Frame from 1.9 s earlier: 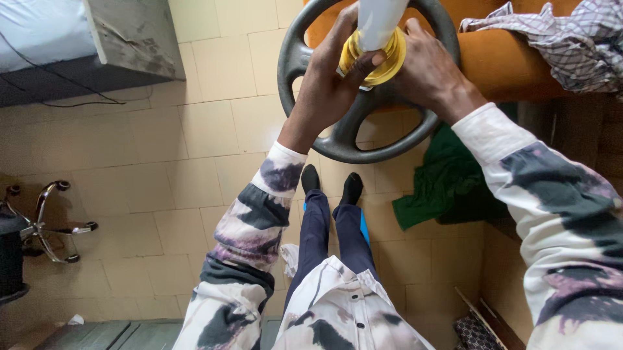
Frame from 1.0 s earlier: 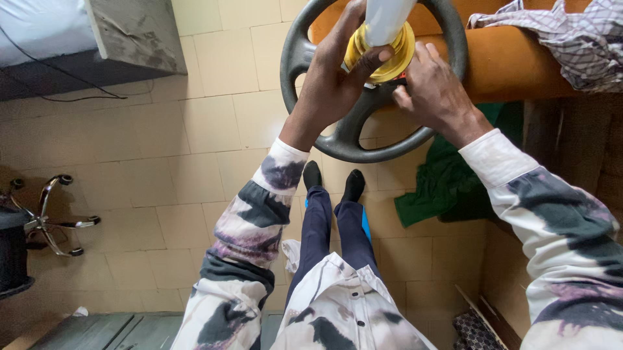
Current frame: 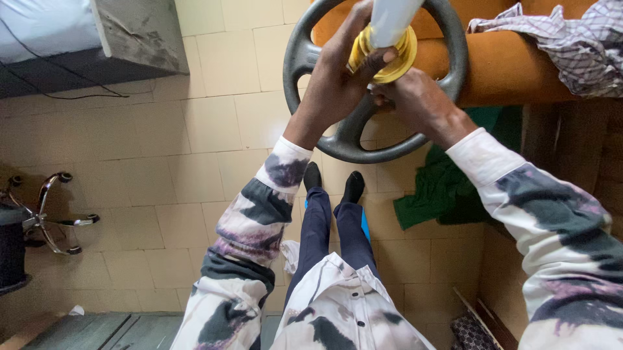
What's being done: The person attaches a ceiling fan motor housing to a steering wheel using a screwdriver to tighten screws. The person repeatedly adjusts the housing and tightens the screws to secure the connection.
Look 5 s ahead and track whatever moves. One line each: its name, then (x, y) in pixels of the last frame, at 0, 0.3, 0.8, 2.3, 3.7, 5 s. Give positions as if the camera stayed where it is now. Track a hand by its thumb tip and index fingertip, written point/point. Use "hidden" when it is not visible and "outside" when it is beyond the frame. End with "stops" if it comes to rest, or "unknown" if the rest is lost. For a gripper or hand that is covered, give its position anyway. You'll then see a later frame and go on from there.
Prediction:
black and red screwdriver: (384, 94) (392, 84) (391, 89) hidden hidden hidden
right hand: (380, 96)/(376, 88) (389, 85)/(398, 71) (402, 92)/(396, 83) (382, 83)/(382, 72) (394, 90)/(391, 72) (383, 106)/(385, 79)

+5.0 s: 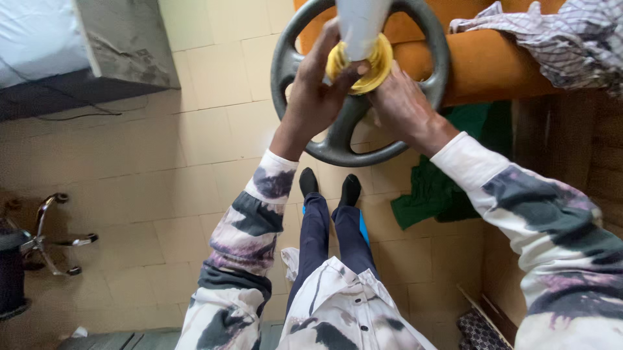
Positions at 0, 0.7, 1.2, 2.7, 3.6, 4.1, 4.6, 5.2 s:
dark grey steering wheel: (359, 82) (347, 87) (353, 82) (358, 84) (364, 79) (366, 85) (366, 102) (370, 93)
white and gold fan housing column: (360, 37) (350, 43) (352, 41) (348, 45) (350, 41) (363, 45) (352, 51) (325, 54)
black and red screwdriver: hidden (366, 95) (370, 97) (376, 97) (390, 98) (416, 107) (432, 125) (397, 107)
left hand: (369, 70)/(355, 25) (378, 58)/(343, 21) (377, 58)/(347, 27) (374, 64)/(348, 33) (380, 62)/(354, 32) (394, 61)/(353, 34) (392, 49)/(333, 28) (375, 60)/(363, 51)
right hand: (369, 111)/(369, 84) (367, 96)/(372, 73) (363, 101)/(365, 75) (381, 103)/(374, 84) (387, 109)/(396, 88) (415, 117)/(426, 99) (428, 134)/(439, 119) (391, 117)/(401, 98)

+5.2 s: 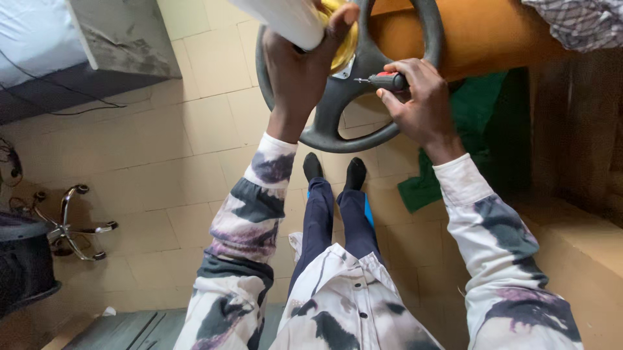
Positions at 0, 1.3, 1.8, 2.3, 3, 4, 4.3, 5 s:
white and gold fan housing column: (297, 21) (336, 21) (331, 20) (332, 16) (341, 19) (350, 29) (347, 31) (352, 34)
black and red screwdriver: (386, 81) (375, 47) (378, 44) (381, 46) (380, 46) (385, 52) stops
left hand: (350, 24)/(338, 16) (335, 15)/(328, 3) (347, 24)/(340, 7) (354, 38)/(345, 0) (359, 54)/(349, 4) (356, 63)/(353, 21) (357, 63)/(353, 20) (361, 67)/(359, 18)
right hand: (381, 92)/(390, 70) (377, 57)/(381, 38) (378, 53)/(381, 35) (378, 57)/(385, 36) (376, 44)/(382, 35) (388, 60)/(394, 30) (387, 54)/(399, 38) (387, 55)/(395, 27)

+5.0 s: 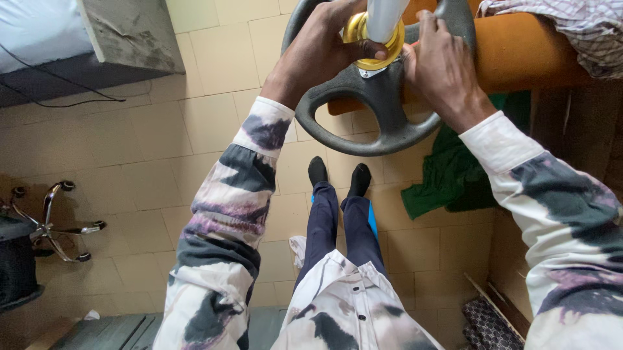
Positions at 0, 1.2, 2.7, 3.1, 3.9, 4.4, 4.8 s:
dark grey steering wheel: (378, 64) (373, 62) (364, 61) (361, 63) stops
black and red screwdriver: (406, 52) (408, 47) (405, 47) (401, 49) (386, 72) (384, 71) hidden
left hand: (387, 60)/(388, 8) (378, 56)/(378, 6) (377, 52)/(374, 14) (377, 57)/(377, 3) (379, 53)/(376, 13) stops
right hand: (408, 52)/(419, 23) (409, 49)/outside (400, 54)/(406, 20) (401, 54)/(405, 26) (387, 83)/(389, 64) (384, 80)/(384, 48) (380, 84)/(374, 53)

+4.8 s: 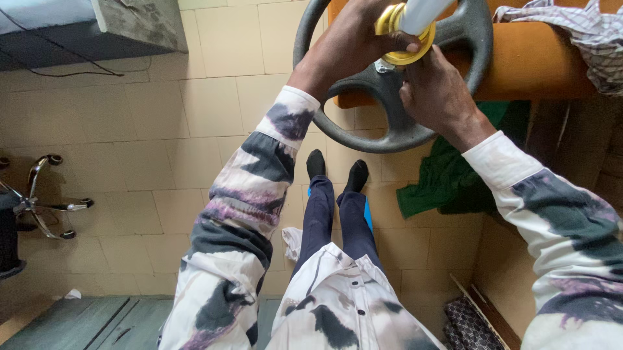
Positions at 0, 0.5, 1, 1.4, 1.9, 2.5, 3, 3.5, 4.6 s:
white and gold fan housing column: (413, 20) (413, 19) (414, 19) (412, 20) (410, 21) (410, 20) (407, 18) (406, 17) (399, 26)
left hand: (415, 50)/(416, 8) (415, 51)/(417, 6) (416, 48)/(416, 4) (413, 47)/(416, 8) (412, 49)/(415, 10) (412, 50)/(413, 8) (411, 42)/(412, 12) (412, 40)/(411, 13) (406, 38)/(403, 13)
right hand: (407, 82)/(406, 50) (407, 86)/(405, 54) (407, 87)/(402, 62) (407, 86)/(404, 58) (404, 83)/(400, 57) (405, 82)/(407, 48) (407, 74)/(405, 40) (394, 78)/(401, 43) (397, 74)/(393, 54)

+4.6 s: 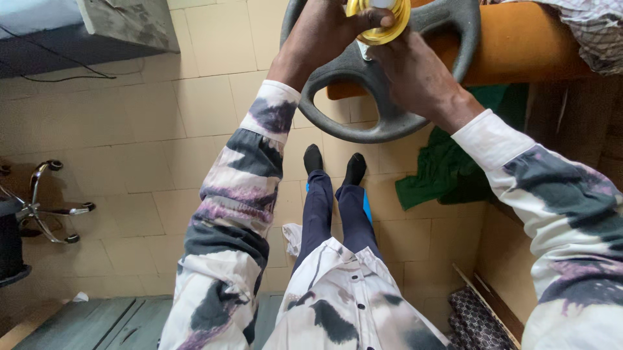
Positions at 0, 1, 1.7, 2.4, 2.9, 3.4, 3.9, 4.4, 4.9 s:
dark grey steering wheel: (379, 49) (380, 47) (378, 51) (373, 39) (387, 16) (395, 6) stops
white and gold fan housing column: (380, 12) (382, 11) (384, 12) outside outside outside outside outside outside
black and red screwdriver: hidden hidden hidden hidden hidden (405, 41) (398, 45) (393, 49) (411, 54)
left hand: (387, 23)/outside (385, 20)/(382, 0) (395, 31)/outside (404, 31)/outside (412, 19)/outside (398, 15)/outside (394, 12)/outside (391, 14)/outside (390, 12)/outside
right hand: (382, 61)/(376, 42) (381, 77)/(370, 50) (385, 66)/(368, 38) (388, 66)/(396, 33) (392, 74)/(396, 45) (391, 55)/(401, 31) (387, 61)/(384, 32) (375, 69)/(383, 35) (391, 59)/(386, 41)

